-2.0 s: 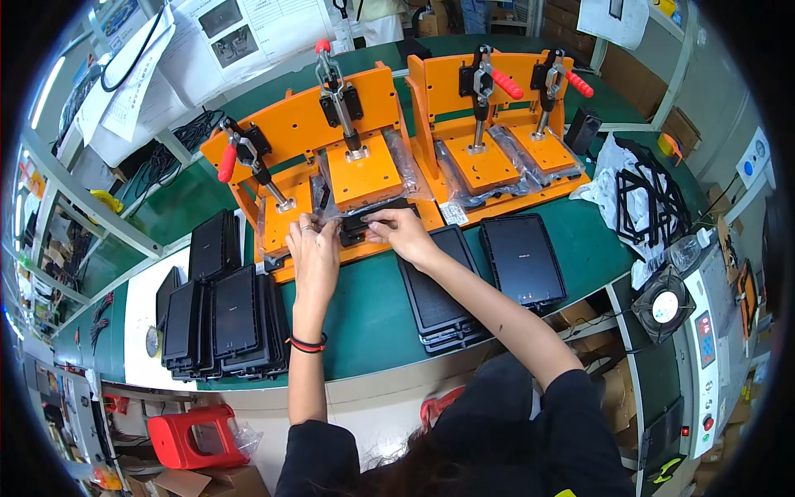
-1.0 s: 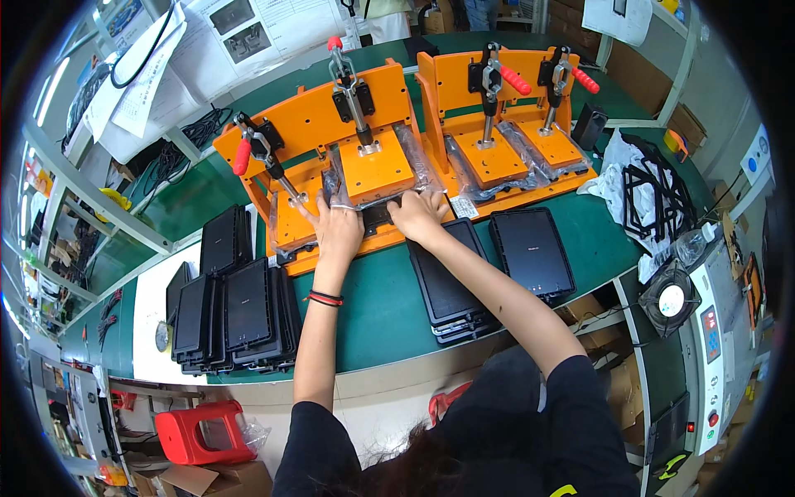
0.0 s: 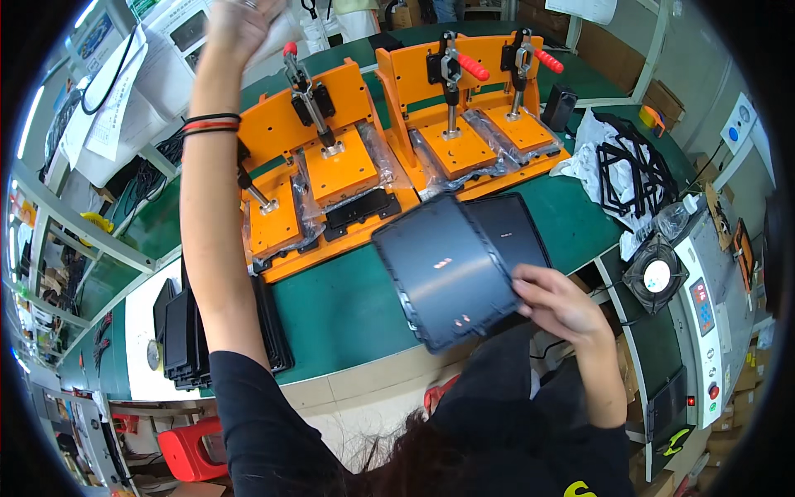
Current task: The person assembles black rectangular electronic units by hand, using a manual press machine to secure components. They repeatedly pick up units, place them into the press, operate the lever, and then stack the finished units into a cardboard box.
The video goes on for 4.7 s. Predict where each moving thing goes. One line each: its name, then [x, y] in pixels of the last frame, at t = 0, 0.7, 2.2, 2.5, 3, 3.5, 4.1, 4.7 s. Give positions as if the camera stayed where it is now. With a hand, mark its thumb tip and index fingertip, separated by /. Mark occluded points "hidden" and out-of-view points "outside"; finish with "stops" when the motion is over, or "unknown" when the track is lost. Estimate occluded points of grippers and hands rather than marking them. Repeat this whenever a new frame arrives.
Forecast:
black tablet case with back panel: [445, 271] [469, 285] [524, 244] [476, 266] [437, 279] [424, 275] [443, 254] [425, 261]
left hand: outside [291, 9]/[314, 13] [421, 151]/[459, 148] [383, 179]/[400, 164] [323, 219]/[347, 192] [326, 218]/[352, 199] [360, 185]/[377, 183] [421, 168]/[399, 191]
right hand: [518, 282]/[512, 289] [536, 313]/[533, 308] [529, 305]/[537, 289] [443, 340]/[437, 326] [406, 362]/[400, 356] [400, 356]/[402, 347] [472, 285]/[496, 266] [462, 278]/[471, 265]

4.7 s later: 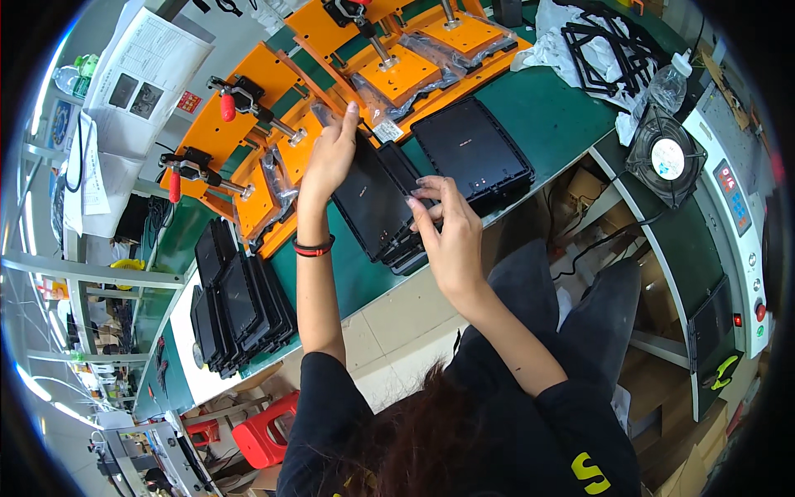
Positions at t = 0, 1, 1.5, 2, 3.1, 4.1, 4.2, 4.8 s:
black tablet case with back panel: [370, 195] [380, 214] [392, 214] [405, 213] stops
black rectangular plastic frame: hidden hidden hidden hidden outside [688, 261] [684, 231] [731, 321]
left hand: [350, 107]/[349, 136] [320, 215]/[345, 207] unknown
right hand: [415, 202]/[423, 185] [356, 163]/[389, 140] [359, 165]/[398, 143] [412, 177]/[423, 130] outside [677, 318]/[710, 297] [647, 335]/[673, 307] [666, 348]/[684, 340]

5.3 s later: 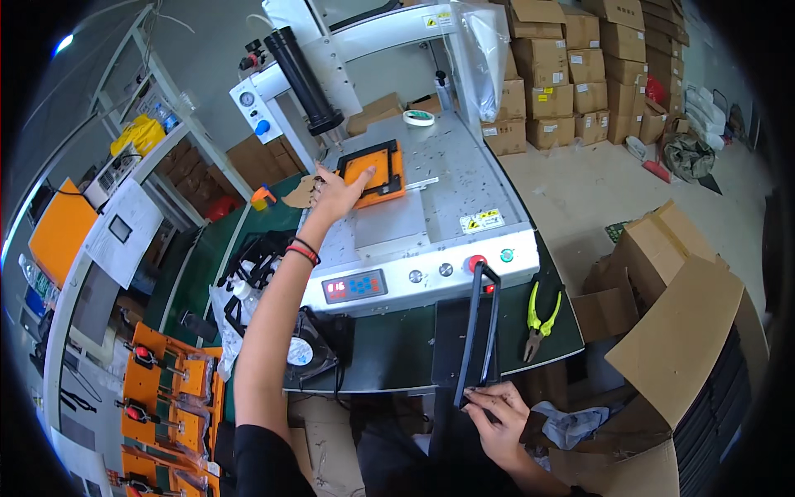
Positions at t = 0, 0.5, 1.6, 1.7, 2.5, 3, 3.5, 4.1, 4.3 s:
black rectangular plastic frame: [479, 335] [440, 324] [353, 192] stops
black rectangular plastic frame: [370, 171] [358, 169] [291, 419] [300, 419] [405, 429] [418, 429] [358, 450] [352, 421] [359, 419]
flat black back panel with logo: [462, 340] [462, 340] [462, 340] [462, 340] [462, 340] [462, 340] [467, 342] [448, 347] [418, 371]
left hand: [372, 171]/[312, 166] [379, 165]/[316, 146] [331, 442]/[263, 437] [338, 442]/[270, 433] [430, 483]/[349, 433] [367, 468]/[442, 435] [310, 475]/[378, 422] [325, 448]/[363, 399] [340, 448]/[364, 394]
right hand: [464, 407]/[468, 393] [438, 395]/[437, 382] [488, 258]/[492, 231] [499, 270]/[504, 242] [389, 427]/[378, 350] [438, 376]/[366, 379] [453, 388]/[469, 350] [465, 392]/[469, 344] [490, 388]/[437, 364]

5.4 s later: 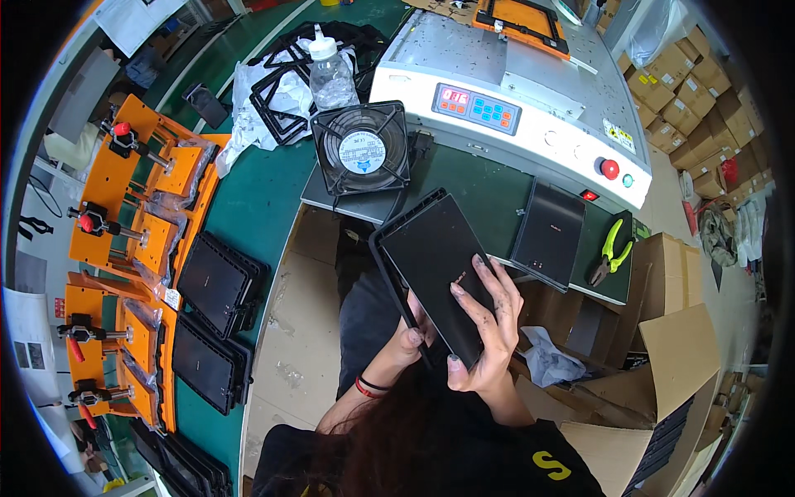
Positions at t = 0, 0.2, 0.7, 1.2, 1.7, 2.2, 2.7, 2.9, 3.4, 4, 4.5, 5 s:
black rectangular plastic frame: [425, 276] [425, 276] [420, 280] [419, 287] [429, 289] [349, 245] [244, 186] [236, 163] [243, 179] [207, 172] [196, 182] hidden
flat black back panel with logo: [441, 276] [440, 276] [434, 280] [419, 285] [429, 289] [348, 245] [241, 187] [232, 163] [240, 179] [205, 172] [194, 181] hidden
red-handled press lever: [122, 129] [122, 129] [122, 129] [122, 129] [122, 129] [122, 129] [122, 129] [122, 129] [91, 98] [102, 101] [89, 103] [91, 119]
left hand: [408, 335]/[445, 276] [407, 334]/[444, 276] [404, 332]/[444, 277] [368, 313]/[436, 268] [373, 281]/[409, 273] [337, 294]/[320, 256] [152, 223]/[117, 215] [158, 116]/[141, 87] [128, 72]/[106, 71] [116, 93]/[113, 91] [120, 87]/[108, 78] [162, 199]/[161, 197]
right hand: [448, 350]/[460, 286] [446, 350]/[457, 287] [440, 347]/[450, 286] [441, 358]/[449, 295] [468, 296]/[455, 282] [417, 293]/[436, 233] [281, 239]/[265, 226] [260, 203]/[249, 194] [264, 204]/[257, 201] [210, 174]/[211, 179] [192, 180]/[195, 180] [195, 163]/[198, 172]

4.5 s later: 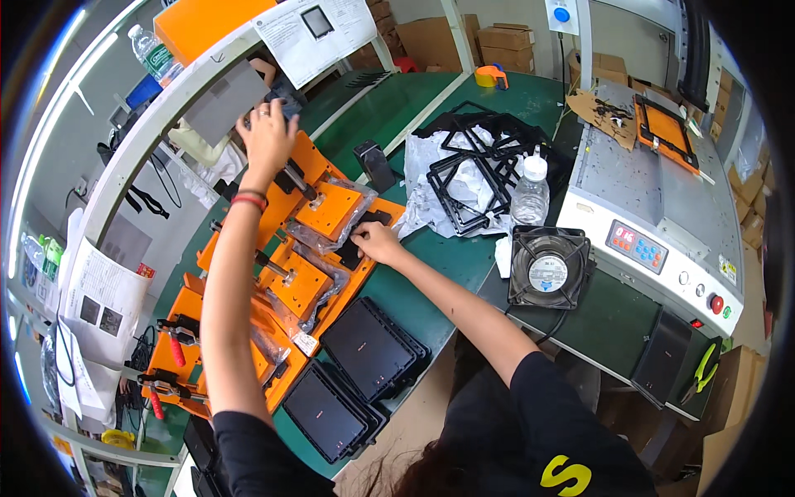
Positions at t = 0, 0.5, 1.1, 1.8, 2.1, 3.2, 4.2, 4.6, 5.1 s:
black tablet case with back panel: hidden [363, 232] [387, 246] [438, 274] [441, 264] [355, 339] [365, 346] [373, 341] [373, 341]
red-handled press lever: [257, 121] [259, 138] [259, 138] [300, 163] stops
left hand: [296, 119]/[282, 104] [322, 245]/[321, 243] [284, 163]/[271, 162] [326, 140]/[323, 144] [373, 170]/[365, 157] [285, 295]/[308, 288] [307, 326]/[317, 328] [307, 332]/[320, 329] [625, 415]/[636, 398]
right hand: [355, 236]/[356, 236] [359, 220]/[360, 229] [407, 253]/[410, 263] [457, 289]/[462, 298] [469, 293]/[472, 300] [387, 384]/[377, 372] [389, 293]/[380, 285] [373, 311]/[367, 299] unknown

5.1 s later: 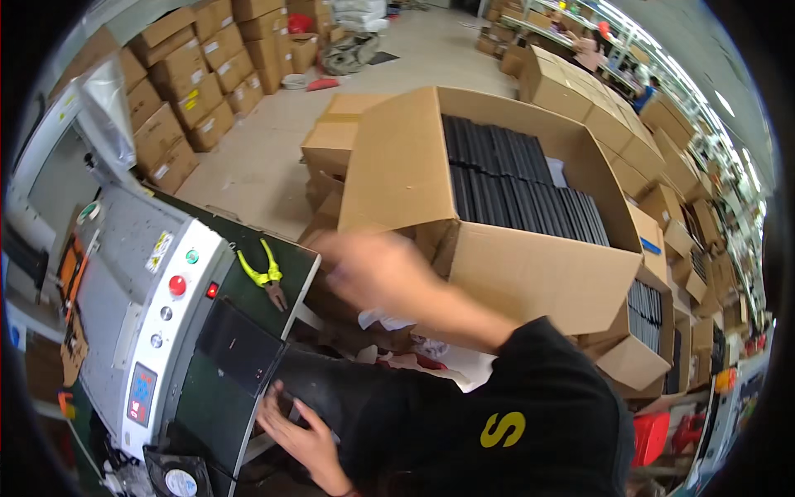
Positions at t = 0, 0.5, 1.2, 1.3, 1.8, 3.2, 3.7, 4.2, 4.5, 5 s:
black rectangular plastic frame: hidden [568, 196] [279, 318] [253, 408] outside outside outside outside stops
left hand: [286, 407]/[268, 396] [215, 386]/[208, 370] [245, 454]/[202, 385] [258, 496]/[193, 415] outside outside [334, 496]/outside [327, 490]/[328, 491] [323, 490]/[326, 491] [323, 495]/[328, 495]
right hand: [352, 278]/[327, 250] [545, 168]/[552, 176] [349, 353]/[340, 345] [328, 435]/[309, 433] outside outside [390, 495]/outside [383, 496]/outside stops

